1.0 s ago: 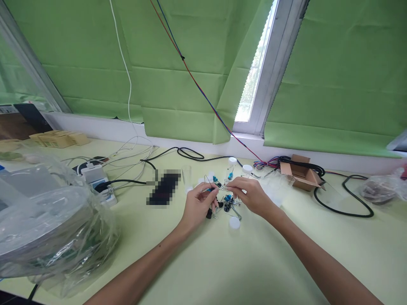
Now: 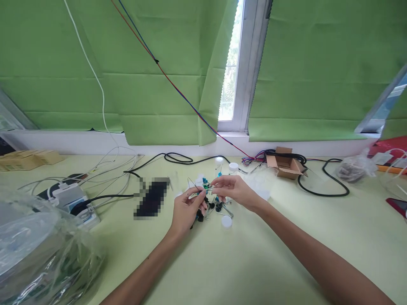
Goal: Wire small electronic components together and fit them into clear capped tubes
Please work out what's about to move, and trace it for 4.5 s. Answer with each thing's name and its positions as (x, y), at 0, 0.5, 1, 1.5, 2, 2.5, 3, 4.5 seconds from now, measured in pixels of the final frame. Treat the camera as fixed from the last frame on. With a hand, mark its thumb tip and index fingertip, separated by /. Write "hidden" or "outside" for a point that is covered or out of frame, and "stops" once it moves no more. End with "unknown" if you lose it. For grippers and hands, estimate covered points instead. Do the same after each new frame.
right hand: (213, 191)/(211, 187) (215, 186)/(216, 193) (217, 182)/(218, 189) (214, 186)/(213, 187) (217, 185)/(217, 192) (215, 187)/(221, 195) (215, 190)/(219, 195) (216, 184)/(217, 190)

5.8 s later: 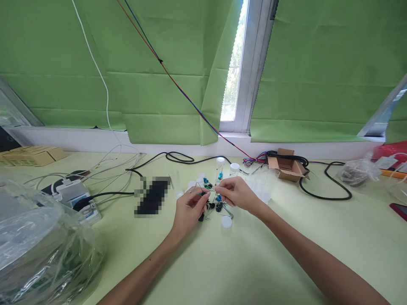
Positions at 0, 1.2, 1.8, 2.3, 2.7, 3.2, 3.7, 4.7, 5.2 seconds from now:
right hand: (215, 188)/(221, 197) (215, 187)/(217, 195) (216, 184)/(217, 190) (215, 188)/(212, 193) (216, 188)/(216, 198) (213, 190)/(218, 197) (215, 194)/(213, 194) (215, 187)/(215, 191) (217, 187)/(214, 194)

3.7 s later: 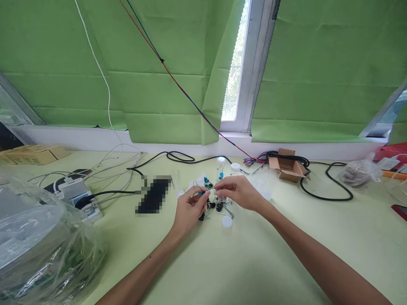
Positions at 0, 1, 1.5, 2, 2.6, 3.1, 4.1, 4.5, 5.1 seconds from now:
right hand: (216, 193)/(213, 193) (216, 186)/(216, 190) (218, 186)/(215, 194) (214, 187)/(216, 192) (214, 192)/(212, 189) (214, 187)/(216, 196) (215, 187)/(219, 199) stops

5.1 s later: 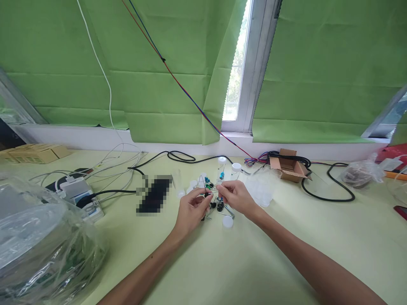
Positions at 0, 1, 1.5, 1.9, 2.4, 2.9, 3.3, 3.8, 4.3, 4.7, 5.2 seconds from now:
thin metal wire: (216, 189) (212, 188) (212, 190) (213, 192) (212, 190) (214, 190) (214, 190) (224, 194) (230, 208) hidden hidden
left hand: (215, 196)/(213, 194) (208, 189)/(212, 192) (209, 190)/(212, 196) (209, 191)/(211, 199) (210, 191)/(211, 200) (212, 193)/(211, 199) (212, 192)/(212, 199) (207, 188)/(207, 194) (214, 194)/(212, 193) stops
right hand: (217, 185)/(222, 199) (215, 187)/(220, 202) (215, 188)/(223, 202) (216, 190)/(226, 201) (215, 188)/(221, 203) (215, 187)/(220, 202) (215, 187)/(220, 202) (227, 193)/(233, 209) (232, 208)/(234, 215) (232, 209)/(231, 212) (225, 219)/(226, 217)

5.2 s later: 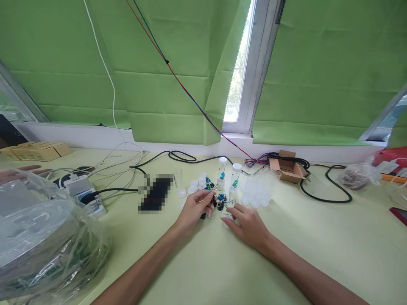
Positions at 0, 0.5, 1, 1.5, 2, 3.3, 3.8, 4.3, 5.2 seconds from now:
small dark component with metal lead: (212, 194) (214, 198) (219, 203) (213, 193) (212, 196) (218, 200) stops
left hand: (216, 194)/(218, 197) (218, 198)/(218, 202) (222, 206)/(223, 205) (215, 193)/(217, 198) (216, 193)/(215, 198) (221, 198)/(221, 201) (221, 200)/(221, 202) (224, 204)/(221, 203) (225, 205)/(223, 203)
right hand: (225, 217)/(226, 216) (225, 220)/(228, 222) (229, 212)/(223, 208) (227, 206)/(219, 204) (229, 207)/(222, 205) (230, 212)/(224, 204) stops

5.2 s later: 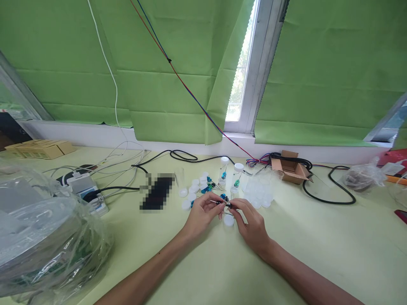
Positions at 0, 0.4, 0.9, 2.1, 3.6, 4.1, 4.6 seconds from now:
right hand: (235, 210)/(228, 205) (235, 210)/(229, 205) (234, 211)/(228, 206) (231, 212)/(229, 205) (233, 211)/(230, 207) (233, 211)/(232, 215) (233, 211)/(232, 214)

